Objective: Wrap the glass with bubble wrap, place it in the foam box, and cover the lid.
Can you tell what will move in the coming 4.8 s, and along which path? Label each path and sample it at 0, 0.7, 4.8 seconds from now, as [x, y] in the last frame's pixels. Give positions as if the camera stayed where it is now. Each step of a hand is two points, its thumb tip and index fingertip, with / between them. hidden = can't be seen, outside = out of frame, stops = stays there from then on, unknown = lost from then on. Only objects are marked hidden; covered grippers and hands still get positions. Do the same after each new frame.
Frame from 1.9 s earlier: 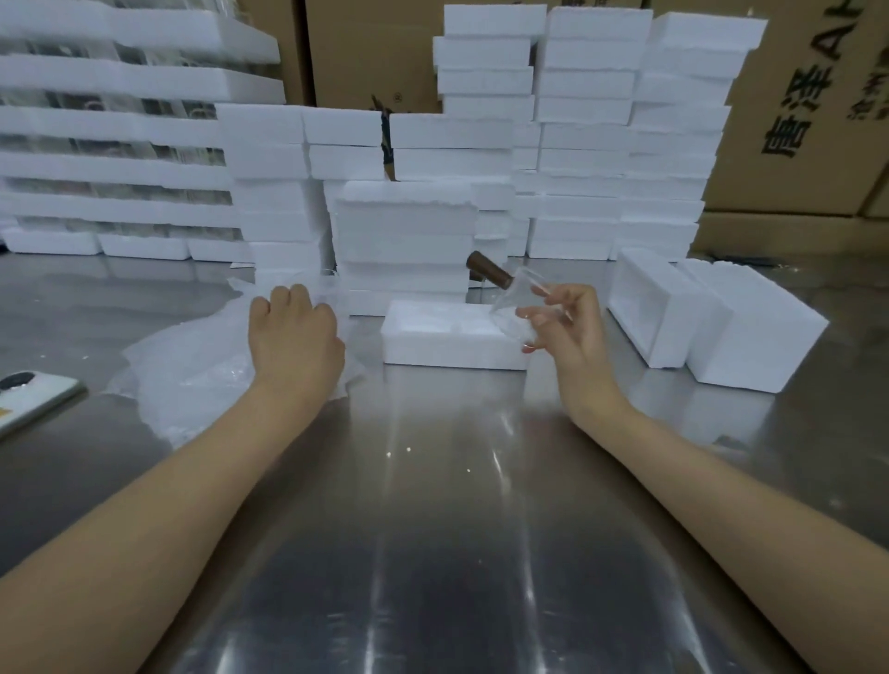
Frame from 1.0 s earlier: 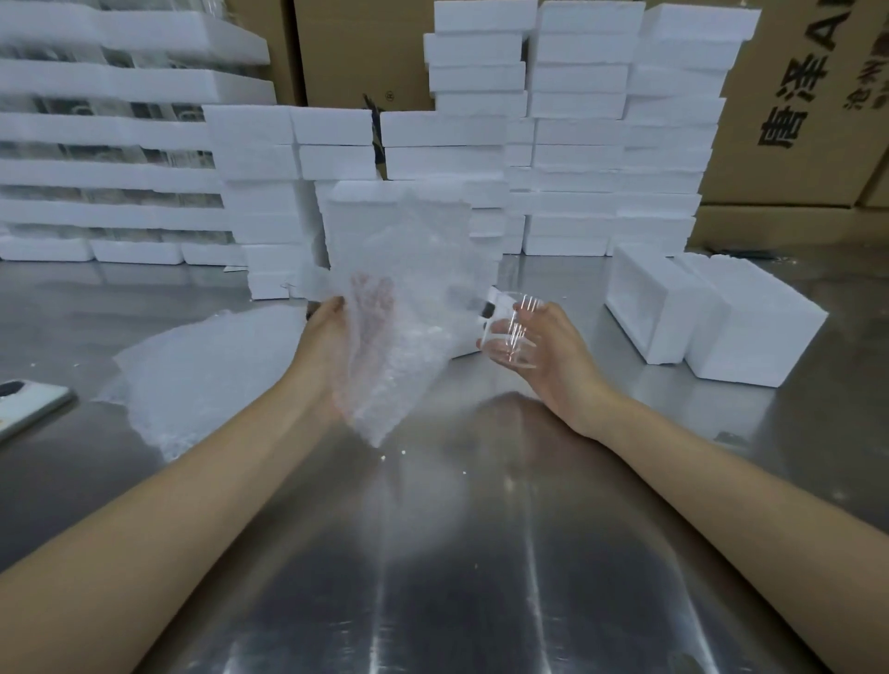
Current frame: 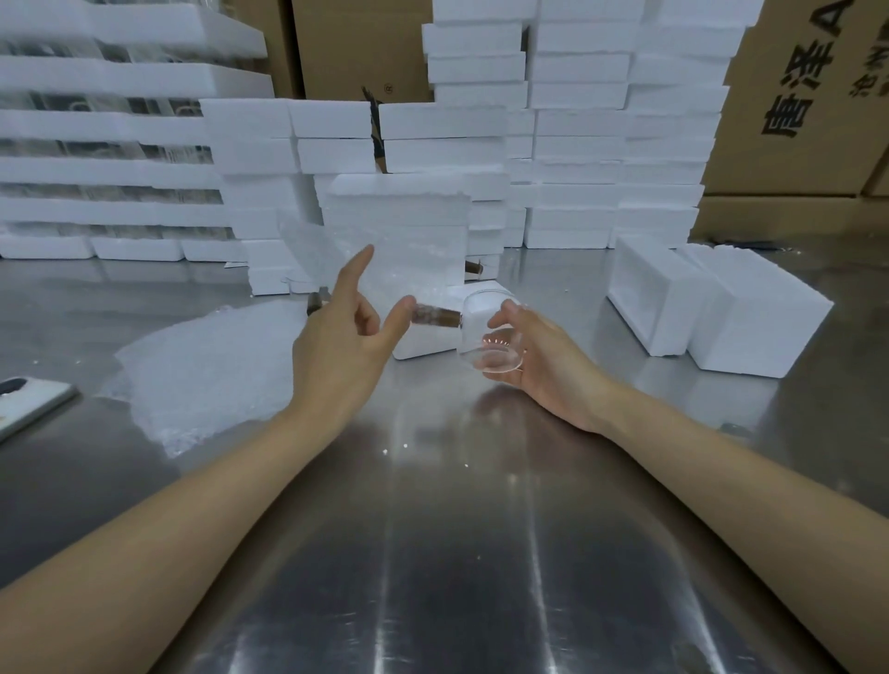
glass cup with wooden handle: [490, 331] [488, 330] [456, 318]
bubble wrap sheet: [375, 271] [368, 289] [461, 325]
left hand: [408, 298]/[365, 240] [439, 311]/[461, 295] [466, 347]/[443, 301]
right hand: [497, 305]/[487, 328] [518, 276]/[508, 346] [463, 354]/[448, 343]

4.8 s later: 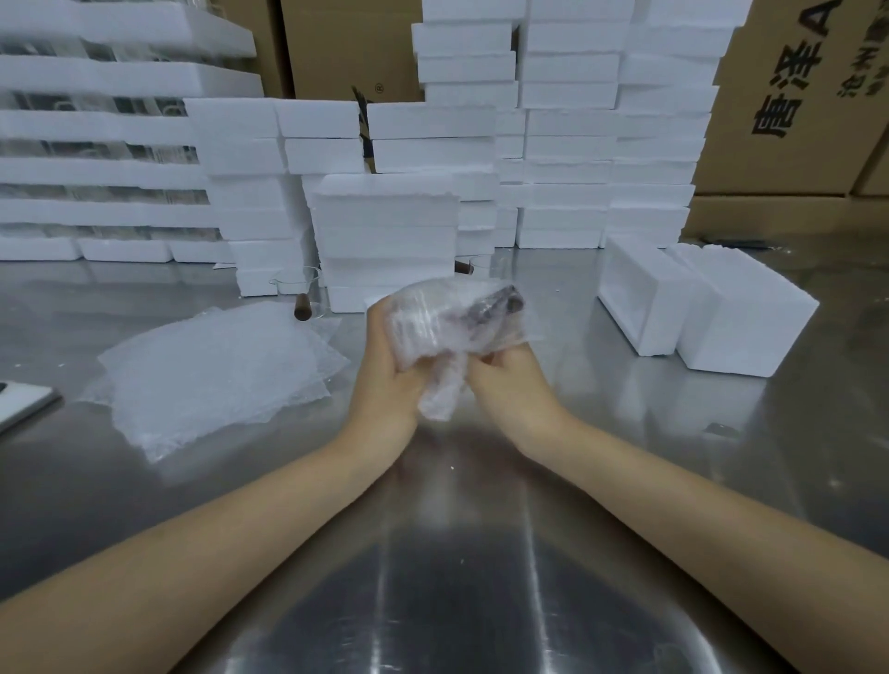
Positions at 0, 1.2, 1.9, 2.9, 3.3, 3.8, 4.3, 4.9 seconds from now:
glass cup with wooden handle: [442, 320] [430, 338] [470, 326] [442, 335] [428, 333] [442, 349] [450, 348] [442, 348]
bubble wrap sheet: [447, 327] [435, 334] [467, 323] [438, 334] [423, 330] [438, 338] [450, 340] [442, 340]
left hand: [453, 349]/[428, 302] [414, 335]/[433, 312] [457, 330]/[445, 268] [415, 295]/[459, 315] [412, 339]/[451, 320] [426, 347]/[452, 338] [433, 339]/[450, 319] [425, 329]/[450, 326]
right hand: [449, 355]/[434, 345] [407, 382]/[407, 336] [488, 284]/[444, 285] [424, 364]/[456, 297] [429, 347]/[433, 280] [445, 335]/[430, 322] [458, 334]/[455, 330] [453, 347]/[460, 318]

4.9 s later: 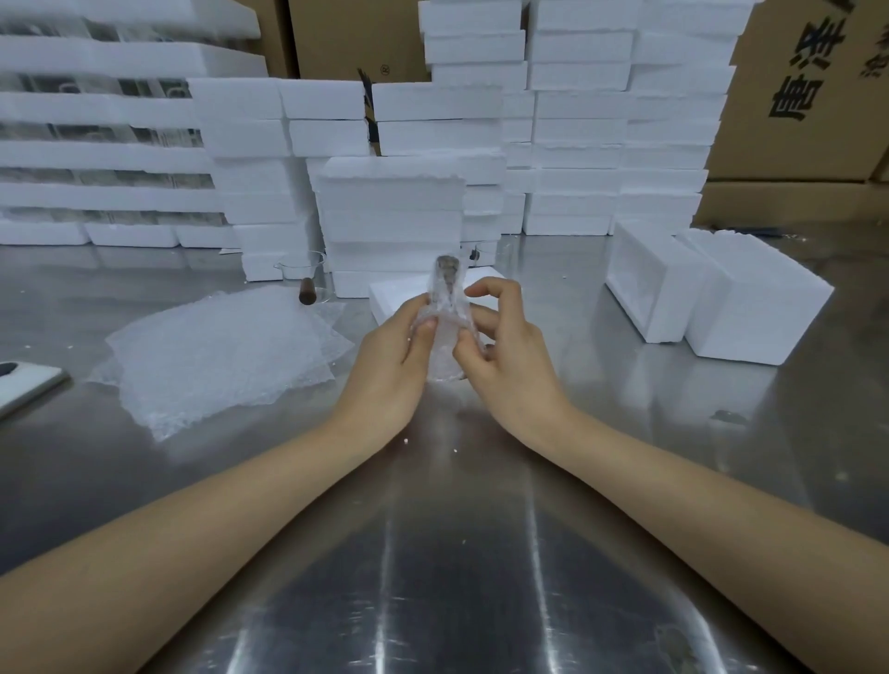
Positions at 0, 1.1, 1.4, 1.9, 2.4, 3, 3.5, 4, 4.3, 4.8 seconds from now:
glass cup with wooden handle: [446, 331] [452, 323] [418, 325] [424, 320] [459, 328] [440, 328] [445, 344] [448, 342] [432, 341] [435, 341]
bubble wrap sheet: [446, 322] [458, 315] [425, 318] [432, 313] [465, 320] [440, 314] [445, 337] [448, 335] [430, 331] [435, 331]
left hand: [429, 311]/[455, 309] [435, 332]/[448, 306] [401, 327]/[423, 329] [442, 350]/[428, 310] [469, 341]/[450, 315] [433, 309]/[419, 300] [428, 340]/[434, 344] [438, 328]/[437, 319] [421, 315]/[406, 311] [441, 304]/[418, 313]
right hand: [457, 330]/[464, 300] [459, 321]/[449, 306] [409, 364]/[425, 321] [425, 358]/[427, 314] [483, 327]/[458, 320] [450, 318]/[457, 293] [443, 334]/[449, 335] [448, 328]/[442, 325] [441, 352]/[432, 314] [454, 350]/[436, 315]

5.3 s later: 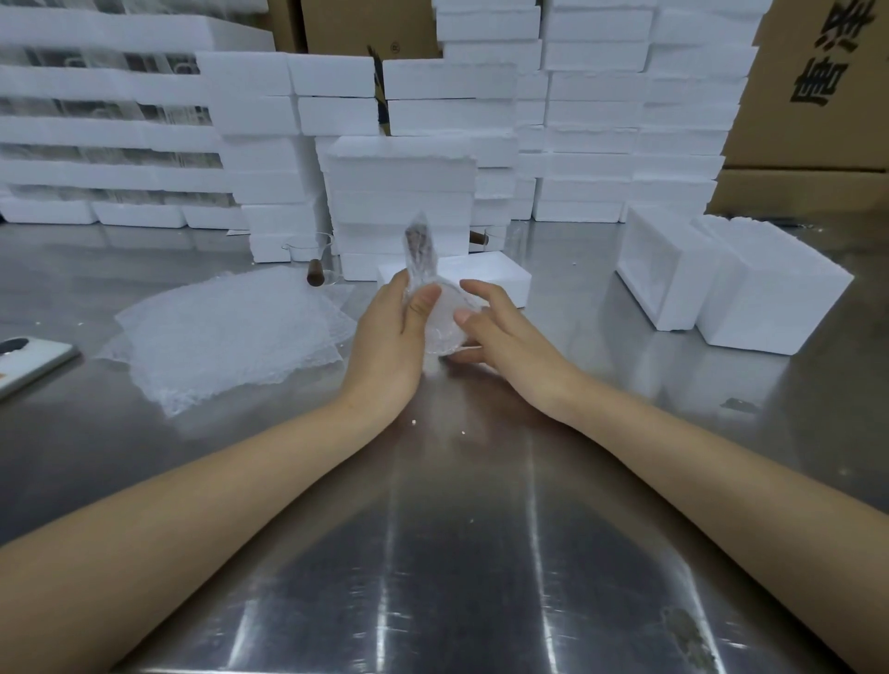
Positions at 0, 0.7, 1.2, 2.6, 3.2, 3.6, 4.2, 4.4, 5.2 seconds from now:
glass cup with wooden handle: [440, 308] [442, 285] [441, 288] [511, 257] [501, 284] [496, 287] [505, 288] stops
bubble wrap sheet: [436, 299] [438, 281] [437, 285] [503, 254] [494, 284] [489, 286] [499, 285] stops
white foam box base: [458, 285] [458, 285] [458, 285] [456, 311] [473, 328] [474, 327] [482, 319] [482, 321] [478, 327]
white foam lid: [664, 265] [664, 265] [664, 265] [664, 265] [664, 265] [664, 265] [666, 254] [643, 251] [500, 262]
left hand: [429, 279]/[436, 292] [455, 277]/[451, 291] [465, 295]/[455, 286] [412, 315]/[437, 293] [432, 331]/[457, 309] [437, 334]/[452, 310] [437, 328]/[441, 310] [436, 327]/[439, 309] [440, 328]/[429, 314]
right hand: [454, 309]/[454, 275] [461, 296]/[458, 274] [496, 273]/[460, 302] [511, 298]/[536, 237] [508, 298]/[514, 266] [518, 292]/[516, 296] [656, 274]/[677, 239] [653, 274]/[638, 239] [540, 294]/[554, 250]

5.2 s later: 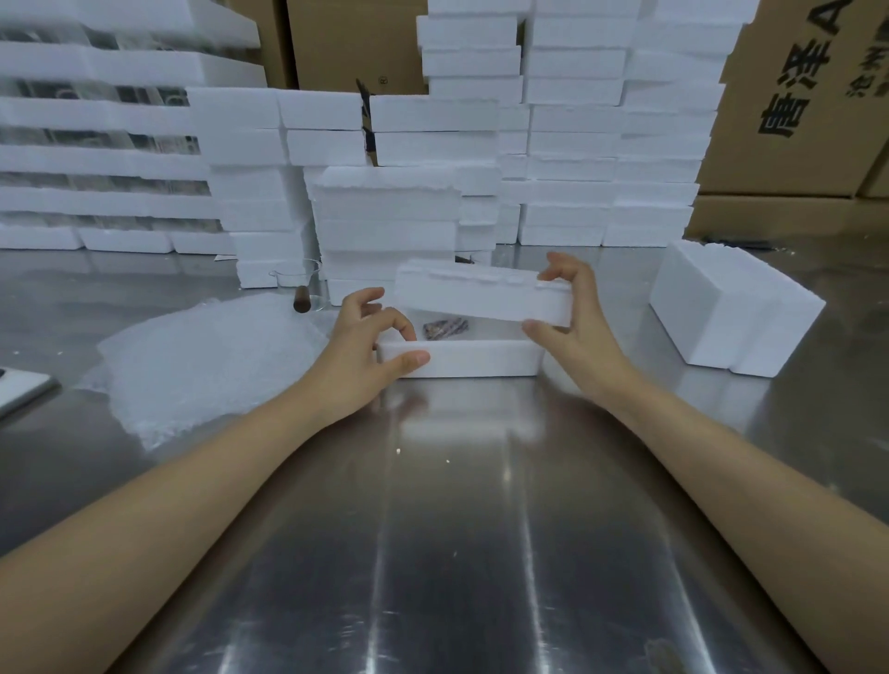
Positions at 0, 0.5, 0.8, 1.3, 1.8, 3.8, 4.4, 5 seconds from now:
white foam box base: [463, 354] [459, 358] [456, 355] [458, 361] [466, 363] [484, 353] [506, 304] [529, 300]
white foam lid: [482, 292] [470, 289] [464, 265] [462, 293] [468, 299] [482, 302] [505, 263] [529, 262]
glass cup with wooden handle: hidden hidden hidden hidden hidden [559, 280] [623, 322] [623, 322]
left hand: [425, 355]/[414, 341] [427, 339]/[426, 320] [421, 333]/[403, 322] [433, 335]/[382, 271] [423, 324]/[373, 258] [449, 360]/[405, 279] [531, 309]/[452, 265] [505, 311]/[485, 294]
right hand: [523, 321]/[535, 279] [502, 310]/[533, 290] [501, 300]/[539, 286] [504, 308]/[528, 289] [508, 313]/[525, 291] [556, 281]/[560, 297] [546, 310]/[549, 268] [523, 314]/[531, 269]

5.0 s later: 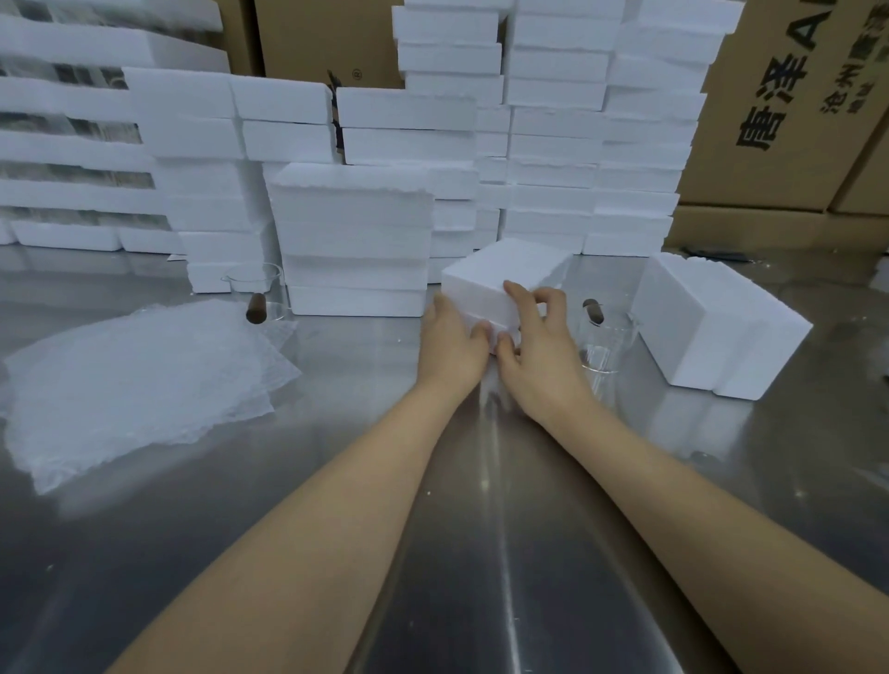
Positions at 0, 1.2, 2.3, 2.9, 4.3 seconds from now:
white foam box base: [506, 314] [492, 301] stops
white foam box base: [692, 324] [692, 324] [404, 357] [403, 378] [406, 377]
glass cup with wooden handle: [256, 293] [256, 293] [256, 293] [256, 293] [460, 322]
bubble wrap sheet: hidden [133, 386] [126, 380] [120, 369] [189, 313]
left hand: [480, 325]/[460, 306] [331, 357]/[375, 351] [257, 320]/[250, 321] [236, 304]/[235, 332] [186, 249]/[159, 285]
right hand: [499, 329]/[508, 281] [640, 311]/[665, 254] [467, 400]/[440, 352] [463, 391]/[448, 376] [448, 324]/[467, 302]

